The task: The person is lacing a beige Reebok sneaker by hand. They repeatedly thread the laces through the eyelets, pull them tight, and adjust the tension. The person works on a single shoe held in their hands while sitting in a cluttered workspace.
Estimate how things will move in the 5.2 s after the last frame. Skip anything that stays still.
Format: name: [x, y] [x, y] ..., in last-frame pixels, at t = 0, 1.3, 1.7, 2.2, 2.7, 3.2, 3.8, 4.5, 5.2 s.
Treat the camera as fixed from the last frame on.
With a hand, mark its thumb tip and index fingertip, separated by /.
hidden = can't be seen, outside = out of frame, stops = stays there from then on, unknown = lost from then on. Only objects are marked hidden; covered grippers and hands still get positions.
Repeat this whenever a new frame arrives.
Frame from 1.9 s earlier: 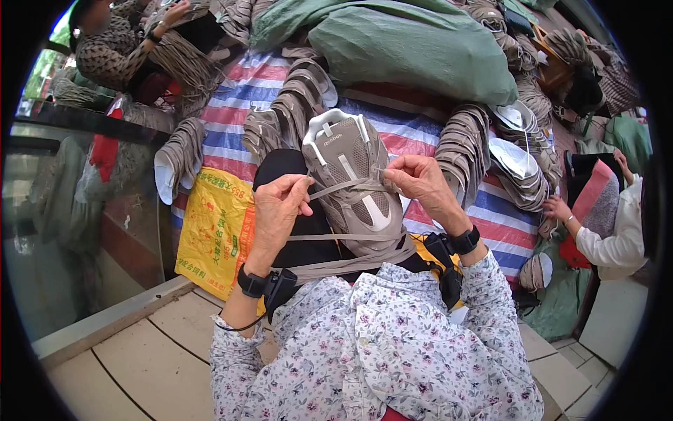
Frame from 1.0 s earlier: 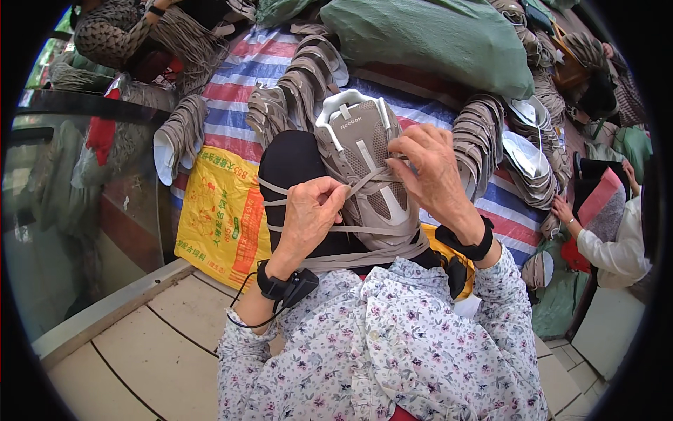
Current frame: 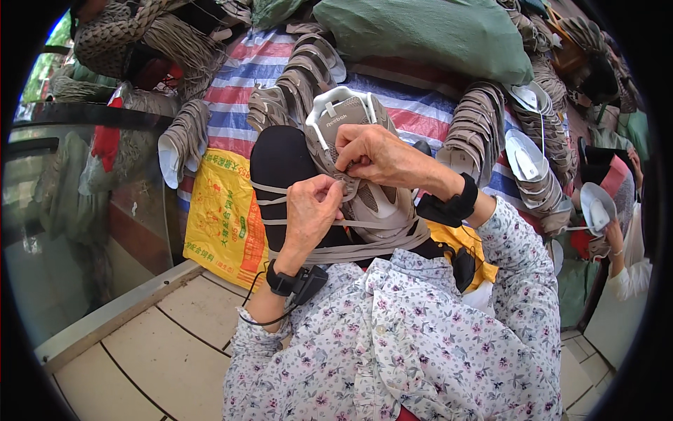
flat beige shoelace: [350, 183] [366, 172] [376, 162] [374, 163] [371, 165] [372, 166] [376, 159] [357, 169] [354, 172]
left hand: [340, 183]/[344, 192] [332, 169]/[329, 162] [365, 148]/[365, 147] [366, 151]/[371, 142] [361, 151]/[365, 145] [367, 152]/[364, 150] [352, 148]/[353, 149] [151, 188]/[152, 184] [161, 201]/[162, 200]
right hand: [353, 175]/[342, 170] [385, 113]/[387, 107] [392, 152]/[390, 155] [384, 159]/[384, 160] [379, 161]/[384, 160] [382, 164]/[388, 162] [413, 142]/[418, 143] [386, 173]/[384, 157] [373, 172]/[374, 166]

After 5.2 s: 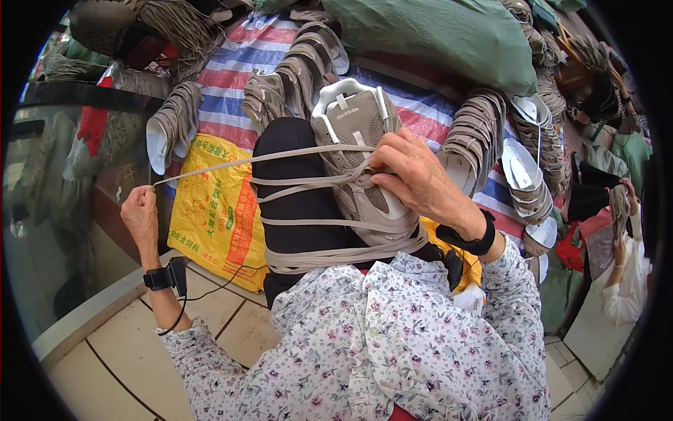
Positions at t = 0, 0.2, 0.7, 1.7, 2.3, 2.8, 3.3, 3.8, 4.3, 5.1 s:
flat beige shoelace: [357, 172] [359, 171] [366, 168] [366, 167] [375, 167] [366, 169] [375, 163] [366, 169] [365, 169] [369, 163]
left hand: [147, 191]/[149, 190] [146, 190]/[148, 188] [113, 205]/[114, 202] [265, 162]/[267, 144] [358, 177]/[354, 172] [347, 184]/[341, 179] [349, 161]/[348, 153] [345, 166]/[338, 161] [332, 178]/[326, 182] [238, 191]/[243, 197]
right hand: [379, 175]/[382, 169] [380, 167]/[383, 163] [394, 150]/[393, 146] [396, 150]/[396, 145] [386, 147]/[384, 149] [541, 75]/[539, 70] [478, 94]/[473, 85] [385, 163]/[383, 156] [390, 139]/[383, 134] [419, 147]/[415, 146]

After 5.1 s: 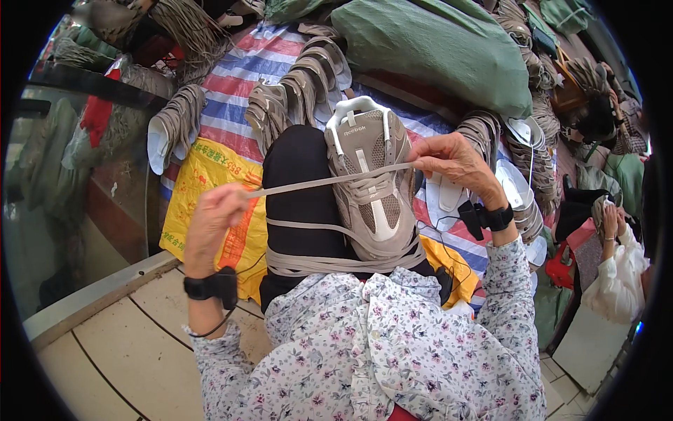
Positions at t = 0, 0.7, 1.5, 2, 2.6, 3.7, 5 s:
flat beige shoelace: [368, 178] [368, 177] [362, 172] [367, 179] [368, 180] [369, 180] [355, 187]
left hand: [239, 196]/[244, 202] [69, 267]/[73, 255] [322, 159]/[329, 160] [340, 186]/[333, 195] [344, 181]/[333, 197] [346, 182]/[338, 198] [339, 183]/[326, 198]
right hand: [417, 165]/[413, 163] [525, 155]/[520, 149] [550, 204]/[546, 201] [448, 159]/[444, 160] [407, 162]/[409, 164] [401, 164]/[402, 166] [359, 175]/[352, 169]

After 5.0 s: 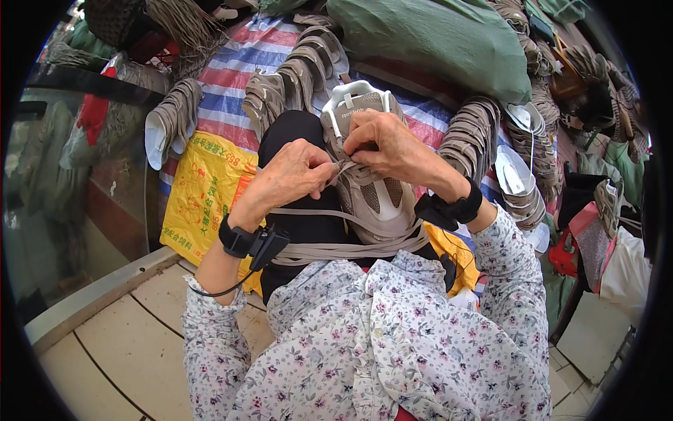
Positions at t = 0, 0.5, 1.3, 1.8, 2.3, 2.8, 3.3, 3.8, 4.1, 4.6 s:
flat beige shoelace: [355, 171] [350, 173] [381, 161] [385, 157] [364, 157] [370, 158] stops
left hand: [339, 167]/[326, 182] [340, 166]/[332, 184] [377, 140]/[383, 135] [373, 142]/[376, 138] [132, 166]/[133, 165] [117, 189]/[117, 188] [96, 195]/[97, 194] [85, 172]/[83, 163] [352, 166]/[345, 148] [345, 161]/[337, 163]
right hand: [359, 157]/[352, 151] [352, 157]/[351, 155] [397, 152]/[398, 153] [402, 152]/[403, 154] [463, 113]/[461, 117] [409, 161]/[408, 153] [406, 158]/[408, 149] [395, 146]/[390, 137] [394, 144]/[397, 138] [405, 119]/[399, 116]

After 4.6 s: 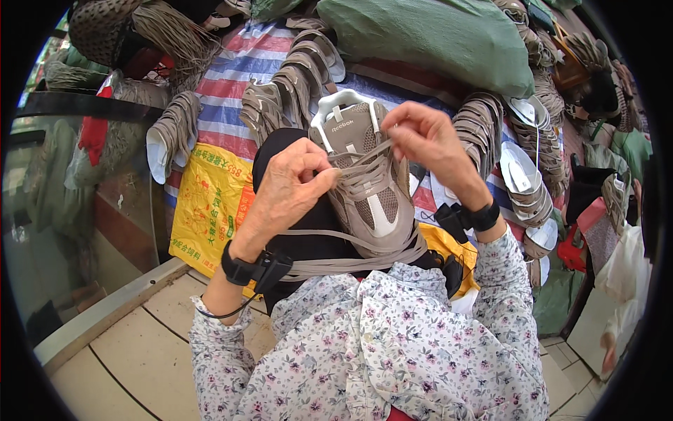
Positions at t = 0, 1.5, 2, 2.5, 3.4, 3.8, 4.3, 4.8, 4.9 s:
left hand: [336, 178]/[328, 180] [293, 182]/[289, 192] [135, 216]/[143, 202] [69, 275]/[72, 259] [303, 151]/[311, 158] [325, 165]/[321, 175] [325, 172]/[318, 183] [332, 167]/[316, 178] [331, 164]/[315, 177]
right hand: [397, 129]/[390, 126] [385, 144]/[377, 137] [424, 156]/[427, 156] [529, 128]/[523, 127] [446, 159]/[439, 145] [416, 169]/[414, 164] [488, 186]/[486, 184] [544, 188]/[542, 181] [541, 184]/[539, 178]

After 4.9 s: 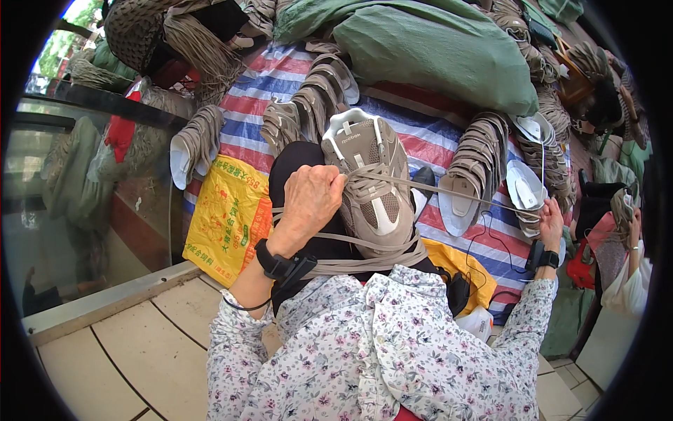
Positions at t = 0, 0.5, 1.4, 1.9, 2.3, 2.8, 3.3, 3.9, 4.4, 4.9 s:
flat beige shoelace: [366, 179] [369, 179] [360, 186] [369, 182] [373, 175] [367, 179] [378, 174] [381, 175] [382, 172] [367, 173]
left hand: [343, 175]/[328, 186] [339, 174]/[328, 180] [344, 178]/[338, 187] [346, 177]/[342, 169] [359, 177]/[356, 173] [337, 189]/[336, 186] [360, 180]/[368, 169] [371, 160]/[375, 152] [371, 165]/[369, 166] [287, 156]/[287, 155]
right hand: [548, 200]/[547, 194] [409, 161]/[408, 164] [361, 172]/[356, 167] [393, 151]/[383, 145] [405, 118]/[399, 126] [527, 70]/[525, 68] [535, 89]/[531, 84] [396, 166]/[394, 164] [392, 182]/[396, 177] [400, 170]/[405, 168]

